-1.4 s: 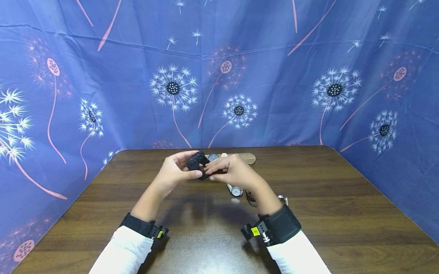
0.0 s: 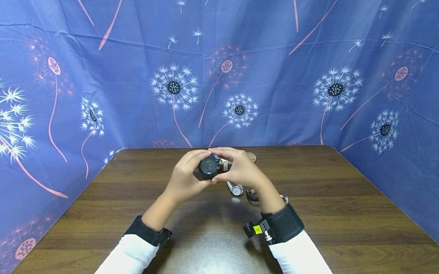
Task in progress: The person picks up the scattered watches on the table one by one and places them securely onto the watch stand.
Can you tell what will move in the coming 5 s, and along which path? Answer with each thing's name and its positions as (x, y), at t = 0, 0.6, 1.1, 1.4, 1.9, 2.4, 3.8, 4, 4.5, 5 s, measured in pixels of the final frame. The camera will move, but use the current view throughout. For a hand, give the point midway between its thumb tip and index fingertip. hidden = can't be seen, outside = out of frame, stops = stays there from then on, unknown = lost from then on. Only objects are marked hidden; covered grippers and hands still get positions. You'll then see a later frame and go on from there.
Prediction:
chunky black sports watch: (210, 167) (213, 165) (212, 165) (212, 165) (207, 162) (197, 160) (176, 162) (177, 161) (183, 161) (187, 159)
left hand: (216, 167) (214, 166) (213, 167) (212, 166) (207, 163) (198, 161) (176, 165) (179, 164) (184, 164) (189, 163)
right hand: (214, 167) (219, 165) (218, 165) (219, 164) (240, 155) (253, 153) (255, 161) (255, 160) (256, 163) (257, 163)

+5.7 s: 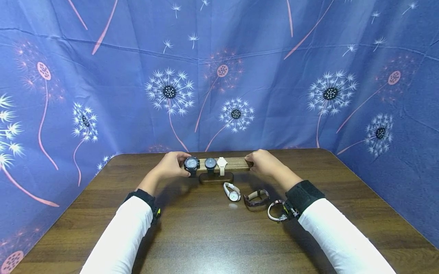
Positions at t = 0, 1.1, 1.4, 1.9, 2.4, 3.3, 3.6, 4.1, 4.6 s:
left hand: (193, 167) (199, 167) (197, 166) (196, 165) (191, 167) (210, 187) (219, 189) (232, 190) (232, 196)
right hand: (253, 166) (253, 167) (252, 167) (261, 166) (266, 172) (278, 180) (278, 183) stops

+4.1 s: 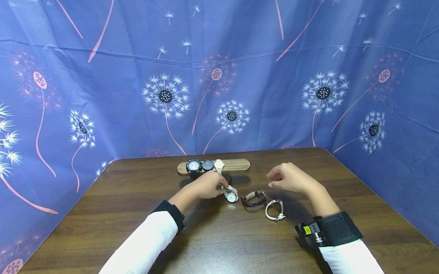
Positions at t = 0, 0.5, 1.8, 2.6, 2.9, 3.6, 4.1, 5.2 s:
white-faced watch with pale grey strap: (230, 196) (231, 196) (240, 181) (241, 176) (241, 173) (242, 173) (245, 170) (258, 166)
left hand: (229, 191) (229, 197) (239, 187) (241, 183) (241, 181) (243, 182) (242, 180) (193, 168)
right hand: (273, 184) (273, 185) (270, 182) (253, 176) (246, 175) (245, 174) (248, 171) (262, 167)

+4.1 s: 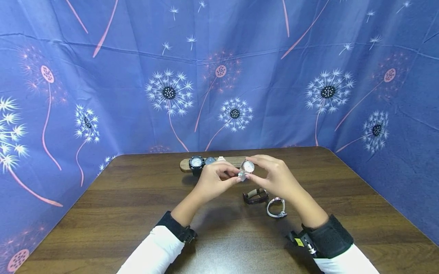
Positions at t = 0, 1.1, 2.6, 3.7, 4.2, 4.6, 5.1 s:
white-faced watch with pale grey strap: (248, 168) (261, 165) (254, 159) (248, 162) (242, 161) (240, 162) (235, 162)
left hand: (245, 178) (196, 165) (190, 167) stops
right hand: (251, 169) (265, 165) (257, 159) (252, 162) (245, 162) (242, 163) (238, 166)

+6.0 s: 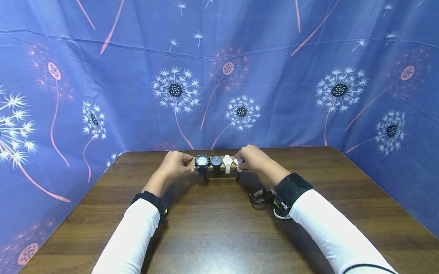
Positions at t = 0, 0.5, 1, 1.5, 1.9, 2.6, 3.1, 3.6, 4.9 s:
left hand: (197, 166) (197, 167) (198, 166) (199, 166) (198, 166) (196, 169) (204, 182) (216, 188) (265, 204)
right hand: (240, 166) (241, 167) (245, 167) (247, 167) (258, 161) (278, 168) (283, 175) (284, 178) (287, 184)

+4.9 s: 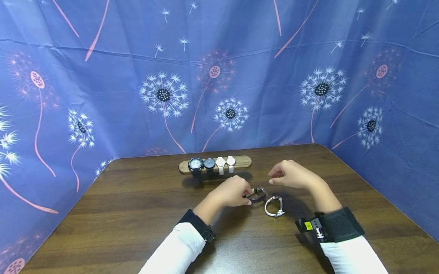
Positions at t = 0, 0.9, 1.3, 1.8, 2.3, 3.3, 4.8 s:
slim watch with thin white strap: (274, 206) (274, 206) (274, 206) (274, 206) (274, 206) (274, 206) (249, 173)
left hand: (255, 201) (258, 201) (256, 200) (259, 201) (272, 207) (270, 202) (243, 170)
right hand: (275, 181) (277, 182) (277, 183) (283, 192) (283, 188) (282, 188) (264, 174)

